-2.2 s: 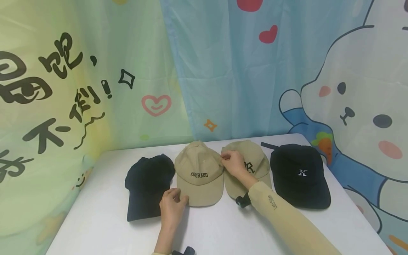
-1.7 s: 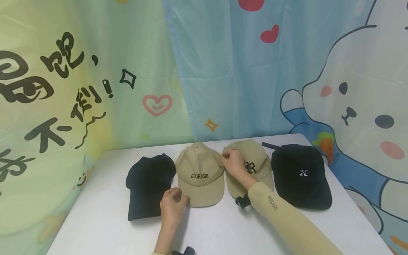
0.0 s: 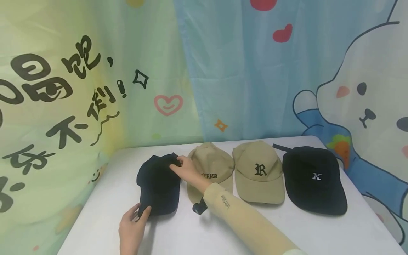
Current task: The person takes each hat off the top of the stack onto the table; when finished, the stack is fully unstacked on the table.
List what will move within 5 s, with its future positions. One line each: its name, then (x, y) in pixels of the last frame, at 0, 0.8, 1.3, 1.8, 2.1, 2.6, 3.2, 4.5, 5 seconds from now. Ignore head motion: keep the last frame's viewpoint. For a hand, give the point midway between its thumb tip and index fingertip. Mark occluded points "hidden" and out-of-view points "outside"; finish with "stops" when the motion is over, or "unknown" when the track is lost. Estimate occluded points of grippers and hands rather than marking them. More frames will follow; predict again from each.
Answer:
plain black baseball cap: (159, 184) (159, 186) (158, 187) (157, 186) (156, 180) (159, 169) (156, 170) (157, 176) (157, 177)
left hand: (150, 202) (150, 206) (150, 207) (149, 207) (148, 202) (152, 190) (148, 191) (147, 197) (147, 198)
right hand: (180, 160) (185, 155) (184, 158) (183, 158) (183, 153) (186, 142) (182, 144) (182, 150) (181, 152)

